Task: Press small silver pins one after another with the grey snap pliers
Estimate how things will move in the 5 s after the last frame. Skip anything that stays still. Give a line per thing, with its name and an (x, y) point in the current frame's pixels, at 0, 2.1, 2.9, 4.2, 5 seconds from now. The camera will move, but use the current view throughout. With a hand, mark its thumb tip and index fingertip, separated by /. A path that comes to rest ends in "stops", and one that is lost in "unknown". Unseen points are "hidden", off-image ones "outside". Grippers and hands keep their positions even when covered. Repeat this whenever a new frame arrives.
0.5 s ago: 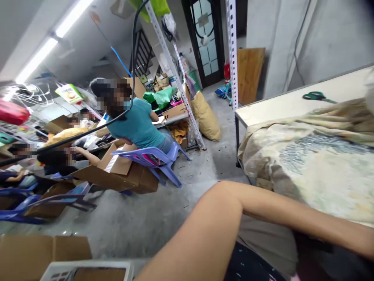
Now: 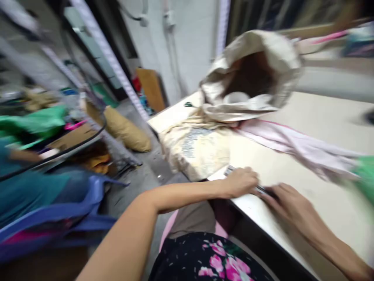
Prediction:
grey snap pliers: (257, 187) (235, 174) (240, 177) (254, 183) (242, 174)
left hand: (265, 199)/(257, 191) (217, 159)/(213, 159) (234, 183)/(223, 184) (258, 194)/(270, 178) (274, 223)/(281, 208)
right hand: (261, 196)/(260, 193) (251, 197)/(252, 195) (261, 194)/(259, 197) (264, 203)/(273, 185) (280, 175)/(282, 177)

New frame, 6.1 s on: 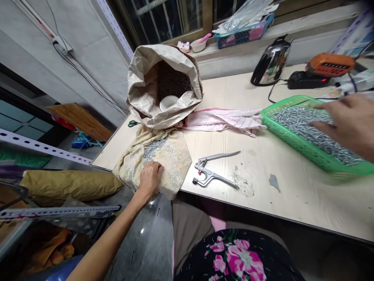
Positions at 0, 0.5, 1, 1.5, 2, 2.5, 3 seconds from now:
left hand: (162, 167)/(163, 169) (198, 171)/(195, 175) (196, 172)/(194, 175) (198, 177)/(194, 180) (198, 176)/(194, 180) (198, 177)/(195, 181) (198, 175)/(193, 176)
right hand: (311, 123)/(308, 112) (221, 179)/(223, 180) (225, 178)/(219, 179) (226, 178)/(222, 183) (221, 176)/(219, 179) (224, 182)/(220, 154) (224, 177)/(219, 159)

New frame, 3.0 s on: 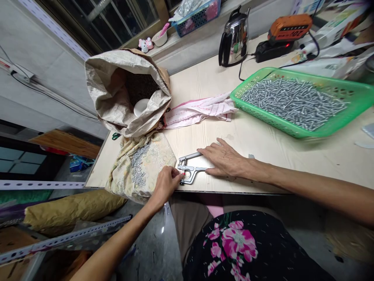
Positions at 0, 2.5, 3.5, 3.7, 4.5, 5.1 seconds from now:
grey snap pliers: (192, 167) (190, 172) (189, 168) (189, 169) (191, 170) (202, 165)
left hand: (184, 174)/(180, 175) (141, 175)/(144, 177) (182, 178)/(182, 181) (185, 180)/(182, 186) (186, 180)/(182, 187) (205, 174)/(205, 153)
right hand: (207, 169)/(199, 153) (220, 137)/(219, 128) (206, 171)/(204, 176) (202, 173)/(203, 175) (204, 174)/(195, 154) (213, 175)/(211, 158)

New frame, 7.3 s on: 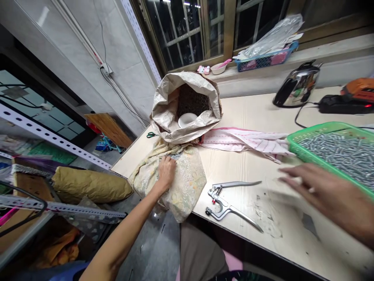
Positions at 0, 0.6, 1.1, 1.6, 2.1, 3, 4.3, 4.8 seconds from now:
grey snap pliers: (225, 201) (225, 198) (224, 196) (225, 194) (224, 200) (236, 206) (222, 200) (221, 198)
small silver pin: hidden (197, 188) (211, 203) (213, 202) (212, 208) hidden hidden hidden
left hand: (176, 164)/(177, 166) (195, 187)/(197, 187) (214, 203)/(209, 203) (220, 203)/(212, 204) (217, 208)/(210, 211) (240, 218)/(247, 193) (264, 243)/(259, 220) (270, 255)/(264, 219)
right hand: (273, 189)/(267, 182) (240, 212)/(240, 213) (248, 212)/(244, 219) (253, 211)/(245, 217) (240, 219)/(241, 193) (245, 220)/(244, 192) (223, 202)/(222, 205) (224, 172)/(224, 175)

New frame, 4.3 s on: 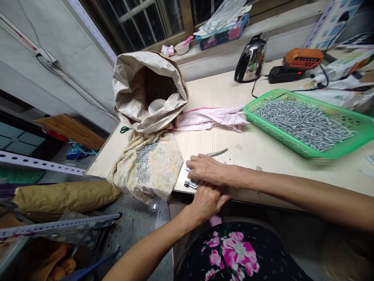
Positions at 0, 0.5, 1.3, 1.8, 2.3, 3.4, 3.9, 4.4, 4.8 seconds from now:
yellow patterned cloth: (147, 163) (147, 163) (155, 170) (155, 171) (154, 169) (151, 167) (146, 170) (147, 164) (147, 164)
small silver pin: hidden hidden hidden hidden hidden hidden hidden (154, 167) (168, 175)
left hand: (230, 197)/(226, 182) (234, 204)/(229, 180) (142, 145)/(144, 145) (136, 146)/(138, 143) (146, 154)/(148, 153) (156, 173)/(146, 164) (153, 181)/(153, 180) (155, 167)/(157, 170) (169, 173)/(169, 172)
right hand: (196, 175)/(196, 179) (190, 149)/(191, 152) (168, 142)/(162, 141) (157, 142)/(158, 144) (157, 138)/(155, 140) (163, 146)/(157, 138) (159, 169)/(160, 170) (176, 162)/(176, 167) (187, 169)/(192, 170)

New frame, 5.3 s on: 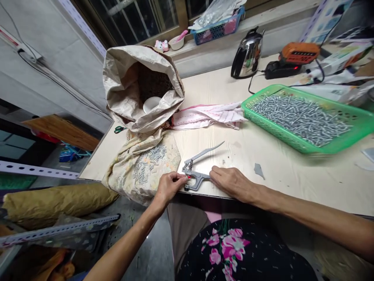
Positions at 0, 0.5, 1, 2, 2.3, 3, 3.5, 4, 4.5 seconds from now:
grey snap pliers: (197, 171) (196, 168) (197, 172) (211, 167) (211, 167) (196, 172) (194, 172) (198, 174) (198, 172)
left hand: (189, 178)/(187, 179) (191, 178)/(188, 181) (196, 184)/(187, 187) (213, 177)/(214, 158) (213, 171)/(211, 169) (234, 196)/(229, 175) (168, 183)/(172, 178) (156, 172)/(157, 172) (187, 176)/(186, 175)
right hand: (214, 176)/(214, 182) (218, 173)/(216, 179) (214, 184)/(207, 157) (222, 180)/(219, 165) (218, 168)/(220, 172) (207, 153)/(206, 153) (182, 175)/(182, 177) (236, 139)/(233, 138) (212, 177)/(213, 179)

